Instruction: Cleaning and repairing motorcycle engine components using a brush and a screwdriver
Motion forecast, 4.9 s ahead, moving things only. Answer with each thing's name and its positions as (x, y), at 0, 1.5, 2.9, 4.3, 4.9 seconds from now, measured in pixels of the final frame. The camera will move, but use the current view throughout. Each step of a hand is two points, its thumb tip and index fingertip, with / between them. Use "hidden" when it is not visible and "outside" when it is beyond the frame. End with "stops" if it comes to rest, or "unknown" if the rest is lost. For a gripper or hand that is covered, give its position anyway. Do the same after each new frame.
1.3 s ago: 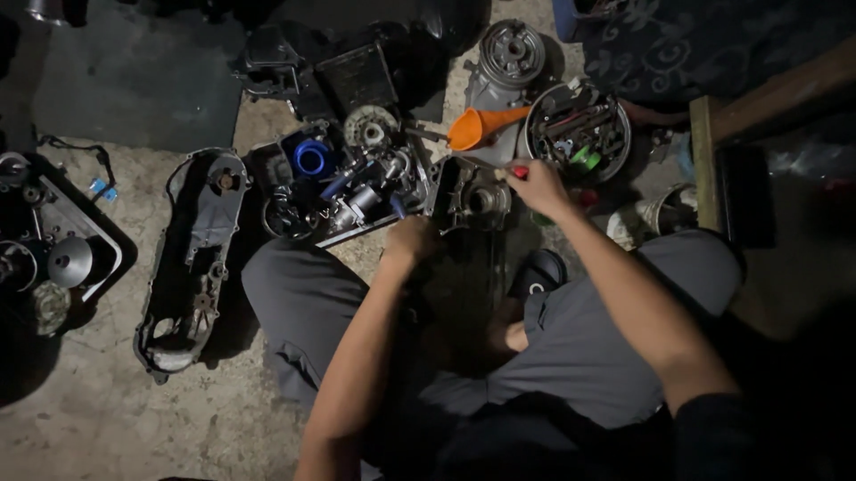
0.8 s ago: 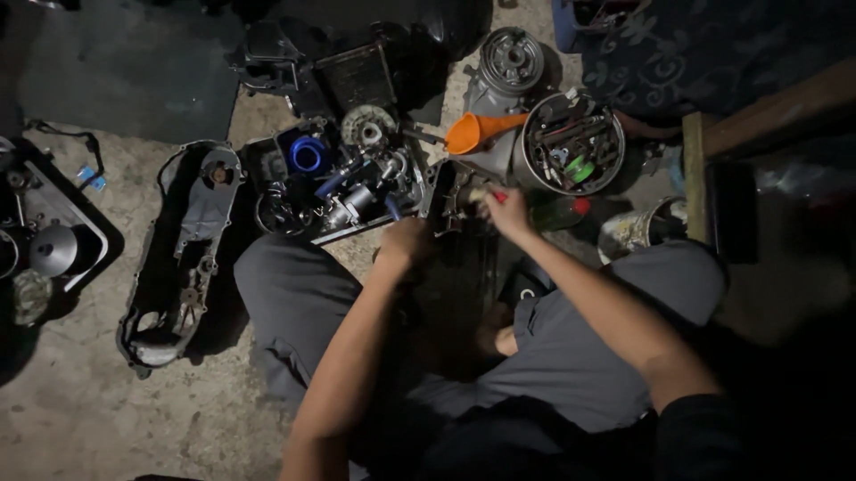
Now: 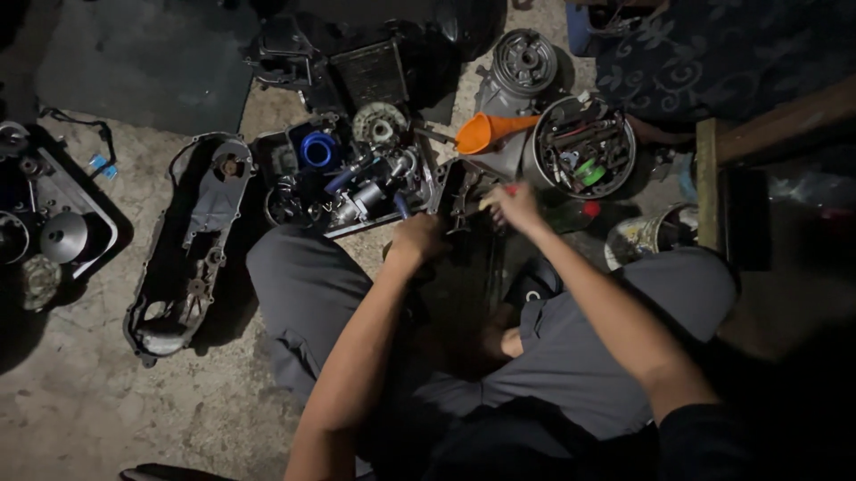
red-handled brush: (499, 196) (519, 199) (503, 190) (511, 185) (512, 187)
right hand: (496, 190)/(489, 196) (507, 202)/(521, 211) (496, 189)/(493, 190) stops

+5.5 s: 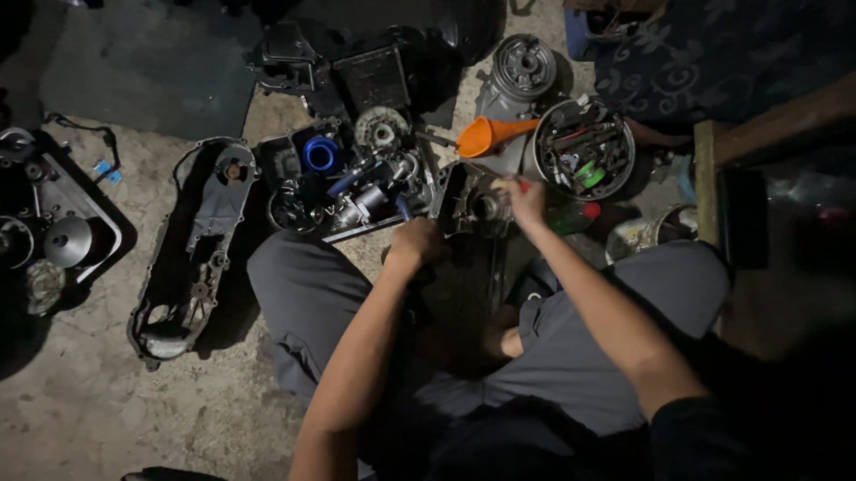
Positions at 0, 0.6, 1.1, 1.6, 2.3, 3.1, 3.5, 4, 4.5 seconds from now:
red-handled brush: (512, 186) (506, 189) (496, 193) (489, 204) (513, 179) (510, 191) (505, 192) (501, 203) (500, 194)
right hand: (502, 181)/(499, 188) (494, 184)/(492, 191) (486, 192)/(485, 196) (481, 208)/(482, 208) (502, 179)/(500, 177) (501, 197)/(514, 203) (495, 200)/(509, 205) (496, 205)/(508, 214) (498, 192)/(511, 203)

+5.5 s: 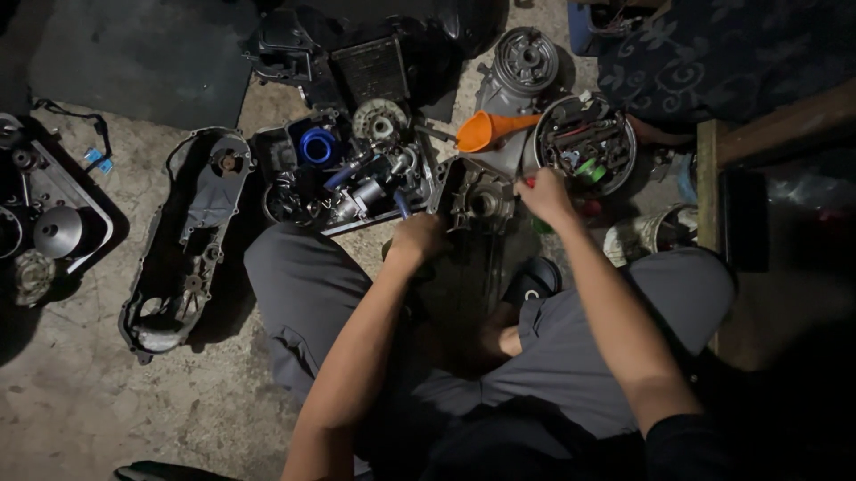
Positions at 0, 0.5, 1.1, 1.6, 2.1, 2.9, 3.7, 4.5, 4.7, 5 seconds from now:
red-handled brush: (526, 183) (508, 182) (500, 192) (508, 182) (468, 188) (548, 200) (491, 229) (519, 192) (512, 191) (507, 194)
metal engine crankcase half: (472, 199) (471, 200) (468, 201) (469, 203) (458, 210) (468, 205) (474, 207) (472, 200) (478, 195) (471, 197)
yellow cloth with dark trim: hidden hidden hidden hidden hidden (377, 155) (387, 183) (592, 145) stops
left hand: (430, 235)/(430, 235) (432, 236)/(429, 236) (433, 237)/(430, 235) (431, 238)/(430, 237) (427, 232)/(429, 233) (411, 188)/(412, 160) (438, 156)/(425, 149) (432, 225)/(425, 225) (426, 227)/(421, 227) (431, 221)/(430, 233)
right hand: (515, 185)/(522, 194) (497, 181)/(504, 192) (488, 192)/(488, 198) (497, 181)/(495, 178) (463, 192)/(465, 195) (537, 207)/(541, 203) (486, 238)/(505, 249) (513, 195)/(523, 202) (503, 193)/(516, 204) (497, 195)/(507, 206)

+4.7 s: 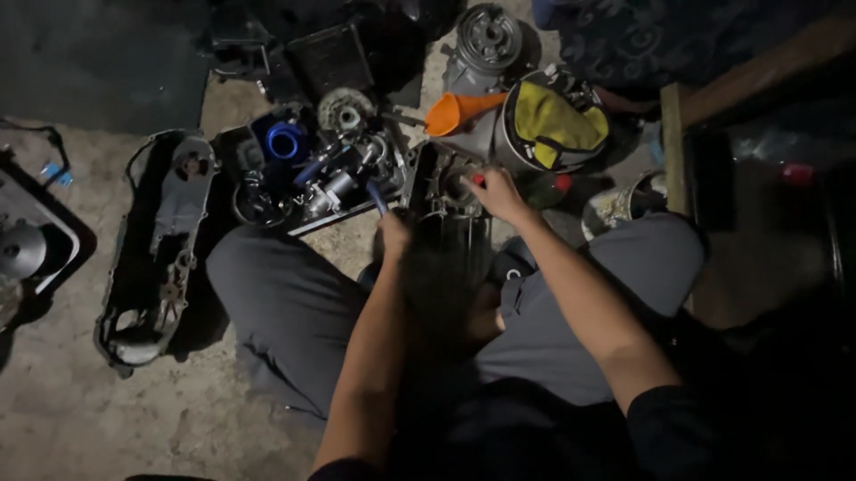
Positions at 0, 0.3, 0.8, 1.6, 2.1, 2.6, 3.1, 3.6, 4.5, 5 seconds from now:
red-handled brush: (473, 180) (469, 183) (488, 169) (481, 167) (471, 177) (483, 174) (484, 177) (471, 178) (472, 175) (477, 162)
right hand: (465, 184)/(479, 193) (460, 186)/(472, 196) (479, 169)/(486, 182) (465, 167)/(470, 179) (456, 175)/(459, 189) (477, 172)/(486, 186) (475, 178)/(487, 191) (458, 177)/(474, 191) (460, 172)/(468, 188) (471, 158)/(474, 175)

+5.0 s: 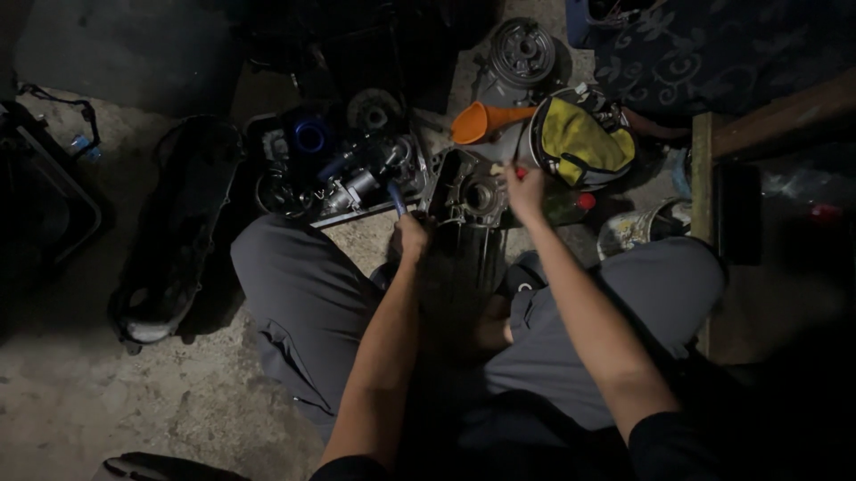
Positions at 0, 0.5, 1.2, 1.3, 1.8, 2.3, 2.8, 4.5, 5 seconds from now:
red-handled brush: (510, 171) (502, 178) (497, 183) (499, 173) (469, 168) (460, 143) (451, 149) (454, 151) (522, 128)
left hand: (426, 218)/(425, 225) (425, 225)/(420, 233) (406, 203)/(416, 220) (412, 207)/(418, 219) (434, 220)/(424, 227) (433, 218)/(429, 230) (436, 220)/(429, 221) (430, 222)/(423, 229) (447, 230)/(430, 233)
right hand: (504, 167)/(505, 184) (490, 175)/(491, 187) (490, 180)/(492, 185) (485, 177)/(492, 181) (463, 167)/(472, 173) (452, 146)/(472, 155) (451, 149)/(468, 157) (454, 148)/(472, 161) (510, 122)/(521, 146)

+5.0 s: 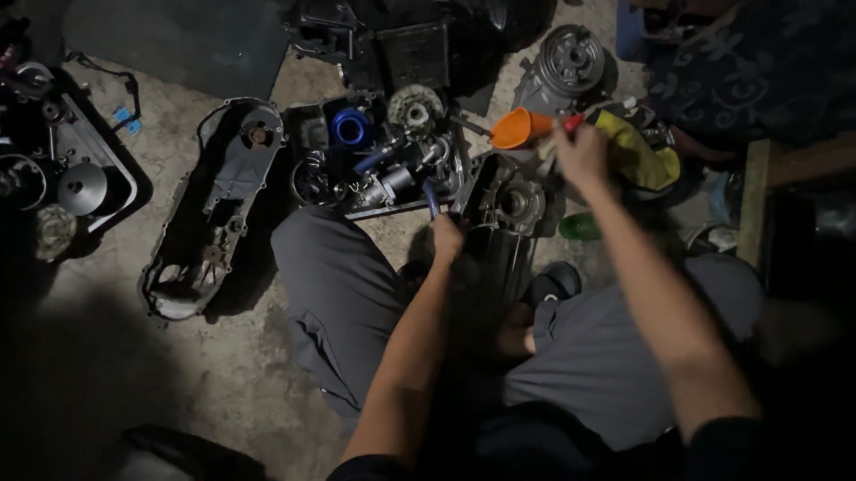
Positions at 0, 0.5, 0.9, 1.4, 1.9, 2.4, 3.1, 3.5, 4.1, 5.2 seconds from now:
red-handled brush: (562, 134) (564, 183) (540, 188) (519, 210) (520, 201) (533, 192) (498, 199) (524, 186) (542, 189) (544, 198)
metal engine crankcase half: (503, 198) (499, 196) (496, 194) (494, 196) (492, 195) (495, 200) (488, 198) (489, 199) (493, 201) (484, 207)
left hand: (470, 230)/(453, 231) (458, 226)/(445, 230) (437, 203)/(442, 217) (460, 221)/(452, 231) (446, 214)/(452, 225) (449, 234)/(450, 237) (456, 214)/(445, 219) (453, 213)/(443, 219) (448, 214)/(441, 220) (473, 246)/(442, 242)
right hand: (550, 126)/(559, 151) (553, 187)/(567, 200) (528, 198)/(546, 210) (516, 203)/(528, 216) (510, 197)/(520, 214) (523, 191)/(530, 211) (490, 197)/(490, 204) (516, 184)/(512, 193) (531, 189)/(538, 211) (535, 206)/(537, 205)

